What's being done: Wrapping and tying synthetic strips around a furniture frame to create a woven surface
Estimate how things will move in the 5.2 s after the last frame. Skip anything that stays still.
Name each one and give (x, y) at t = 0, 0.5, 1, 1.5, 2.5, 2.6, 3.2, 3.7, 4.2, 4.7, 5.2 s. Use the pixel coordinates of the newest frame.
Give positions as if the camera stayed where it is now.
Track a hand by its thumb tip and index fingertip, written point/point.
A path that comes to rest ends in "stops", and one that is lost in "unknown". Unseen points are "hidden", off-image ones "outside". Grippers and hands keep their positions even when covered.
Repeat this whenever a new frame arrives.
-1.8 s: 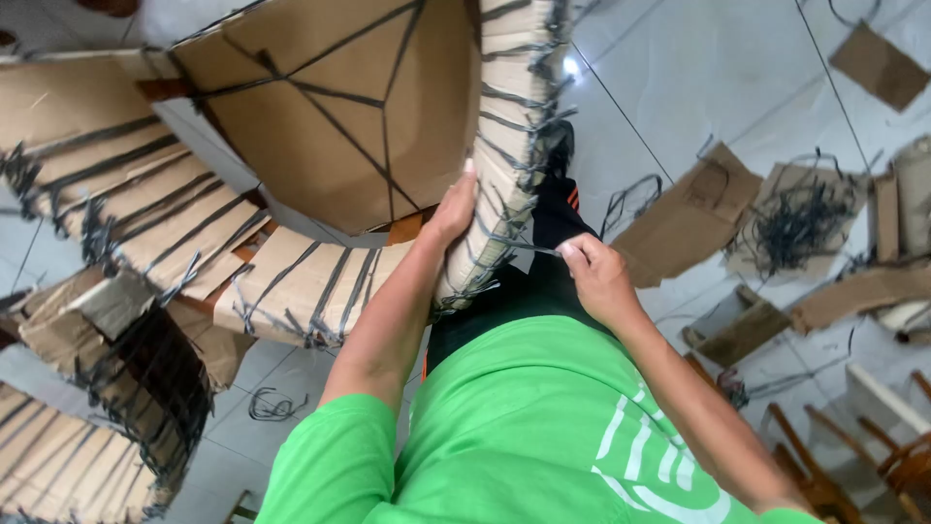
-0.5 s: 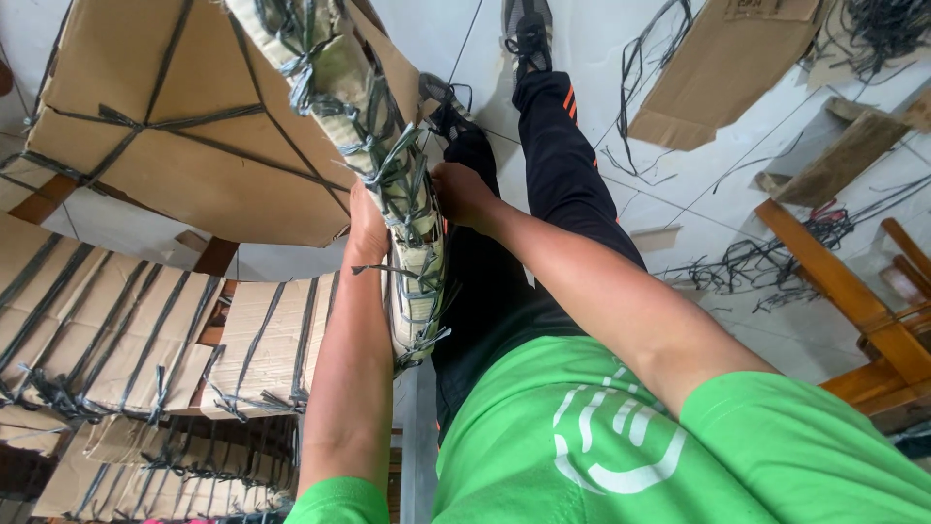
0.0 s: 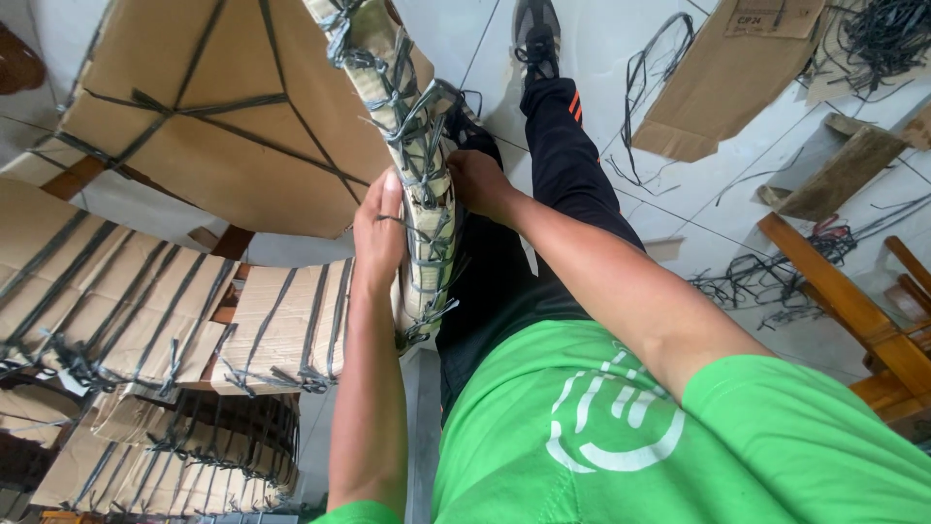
short black plastic strip: (412, 224) (429, 227) (434, 276) (464, 160) (447, 245) (445, 234) (435, 214) (437, 174) (433, 187) (444, 200) (442, 190)
left hand: (395, 176)/(401, 168) (416, 245)/(395, 214) (412, 247)/(417, 228) (336, 176)/(347, 164) (433, 254)/(436, 242) (435, 244)/(440, 233) (428, 229)/(439, 226) (440, 191)/(445, 174) (436, 206)/(441, 196) (431, 215)/(442, 202) (433, 217)/(441, 203)
right hand: (444, 165)/(447, 179) (447, 158)/(449, 164) (455, 186)/(453, 189) (568, 157)/(551, 162) (475, 251)/(484, 256) (468, 245)/(475, 247) (446, 214)/(458, 211) (450, 186)/(459, 183) (442, 201)/(458, 200) (465, 204)/(449, 187) (454, 184)/(456, 190)

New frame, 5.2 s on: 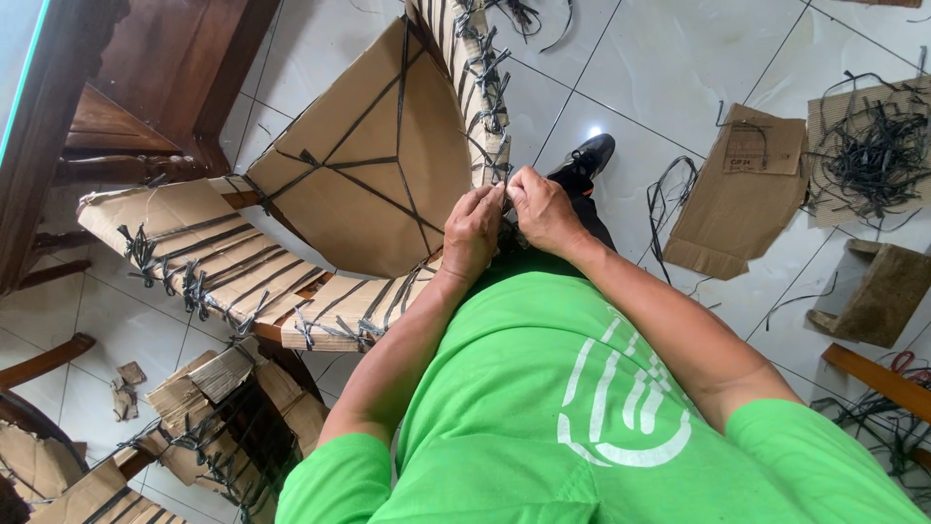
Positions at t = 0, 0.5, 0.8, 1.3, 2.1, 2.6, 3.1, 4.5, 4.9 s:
left hand: (497, 198)/(502, 189) (497, 197)/(502, 189) (498, 197)/(504, 195) (494, 197)/(503, 190) (496, 197)/(497, 196) (496, 196)/(492, 196) (495, 193)/(484, 205) (484, 204)/(482, 200) (481, 213)/(484, 196)

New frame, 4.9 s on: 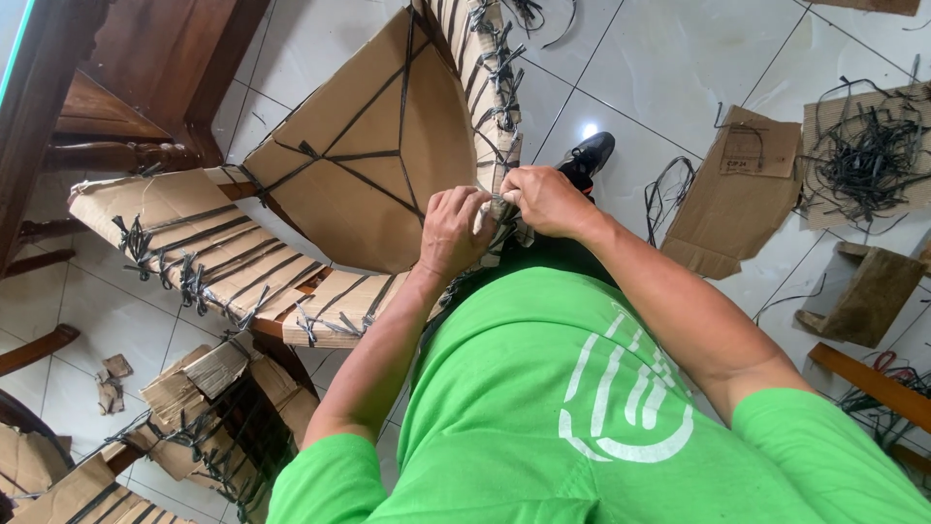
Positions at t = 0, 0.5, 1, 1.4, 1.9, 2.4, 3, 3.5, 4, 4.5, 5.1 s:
short black plastic strip: (498, 195) (499, 197) (500, 195) (500, 190) (497, 188) (505, 186) (499, 184) (494, 178) (487, 163) (492, 191) (494, 191)
left hand: (487, 212)/(490, 195) (501, 203)/(497, 197) (499, 200)/(496, 200) (495, 202)/(496, 197) (487, 200)/(489, 193) (499, 198)/(500, 192) (489, 200)/(491, 188) (487, 190)/(480, 164) (465, 174)/(454, 150) (489, 202)/(485, 196) (493, 198)/(488, 194)
right hand: (504, 196)/(515, 202) (506, 197)/(510, 202) (507, 197)/(507, 200) (508, 197)/(506, 198) (501, 190)/(506, 190) (506, 192)/(509, 191) (507, 188)/(505, 189) (499, 185)/(502, 186) (499, 177)/(507, 179) (499, 183)/(506, 188) (496, 186)/(502, 193)

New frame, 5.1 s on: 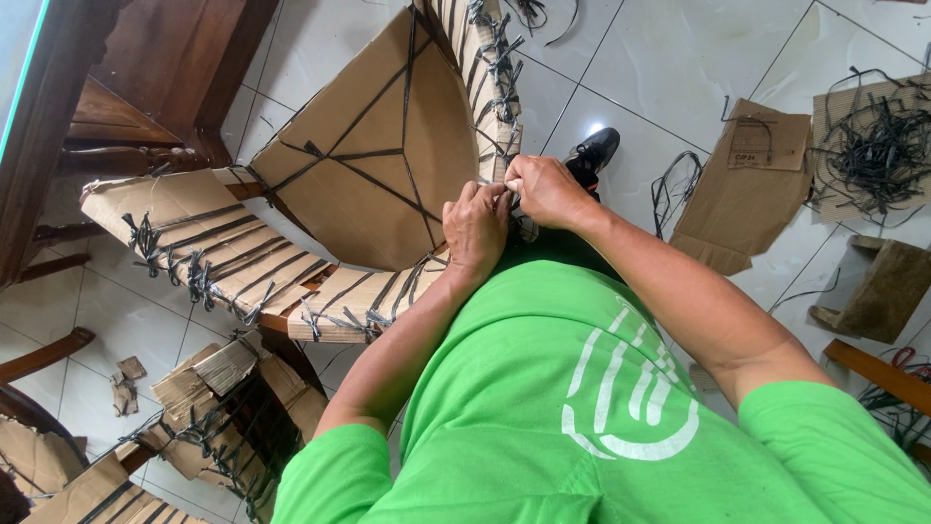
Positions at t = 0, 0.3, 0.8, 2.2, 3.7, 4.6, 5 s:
long black plastic strip: (671, 186) (671, 186) (671, 186) (671, 186) (671, 186) (671, 186) (706, 215)
left hand: (507, 197)/(502, 192) (504, 196)/(503, 196) (500, 198)/(498, 199) (466, 206)/(456, 179) (570, 320)/(534, 280) (530, 315)/(518, 298) (533, 311)/(522, 292)
right hand: (510, 184)/(516, 191) (511, 185)/(516, 190) (526, 184)/(519, 173) (599, 194)/(612, 159) (630, 301)/(634, 304) (635, 297)/(640, 290) (639, 289)/(653, 279)

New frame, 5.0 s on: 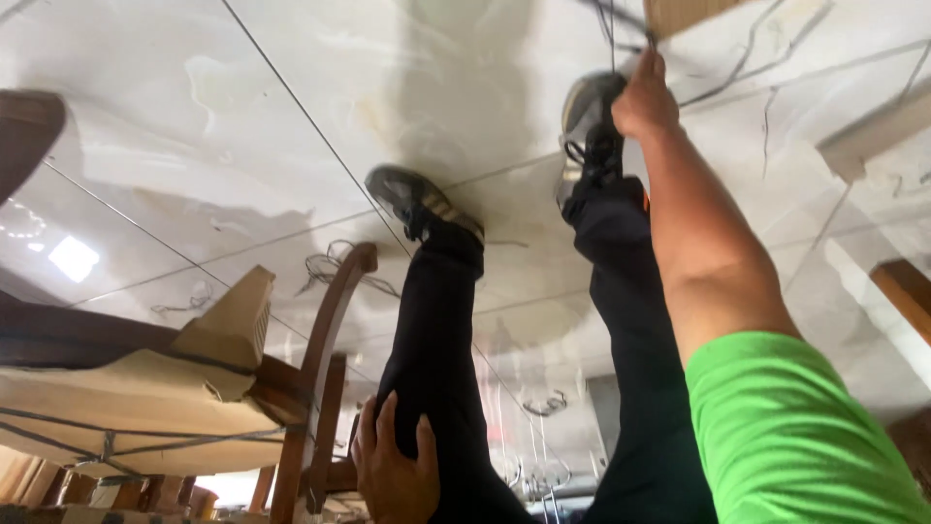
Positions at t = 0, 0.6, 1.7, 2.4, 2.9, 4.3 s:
left hand: (426, 426)/(393, 397) (440, 434)/(413, 411) unknown
right hand: (633, 98)/(654, 49) (534, 290)/(519, 209) unknown

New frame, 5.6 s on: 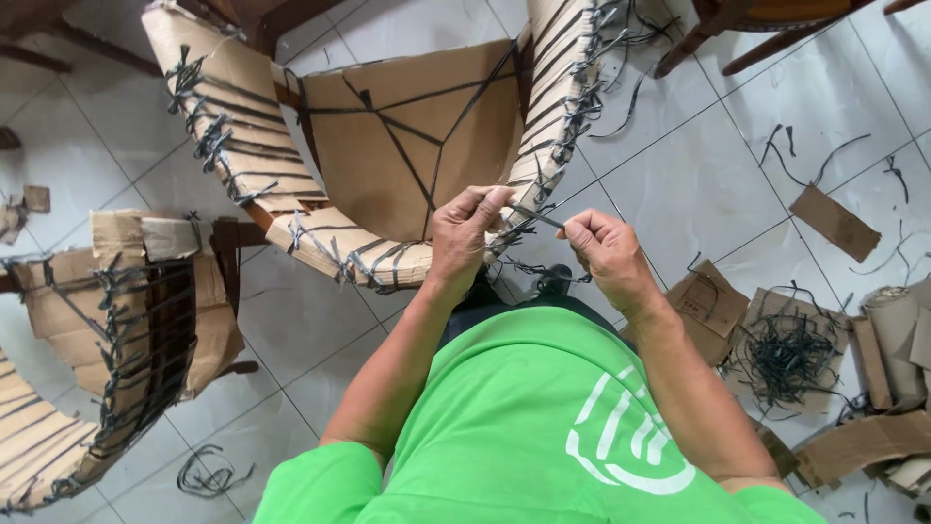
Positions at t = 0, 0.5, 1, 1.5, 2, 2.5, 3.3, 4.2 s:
long black plastic strip: (537, 215) (534, 209) (648, 248) (615, 223) (630, 231) (636, 238) (617, 330) (481, 367)
left hand: (506, 191)/(510, 189) (461, 155)/(466, 174) (628, 271)/(613, 284) (480, 175)/(481, 199) (460, 191)/(458, 209) (416, 378)/(417, 350) (540, 341)/(531, 357) (462, 378)/(462, 379)
right hand: (568, 223)/(558, 234) (603, 230)/(595, 245) (733, 179)/(713, 174) (785, 229)/(774, 224) (830, 233)/(818, 229) (801, 198)/(789, 199) (752, 285)/(737, 285) (510, 388)/(513, 345)

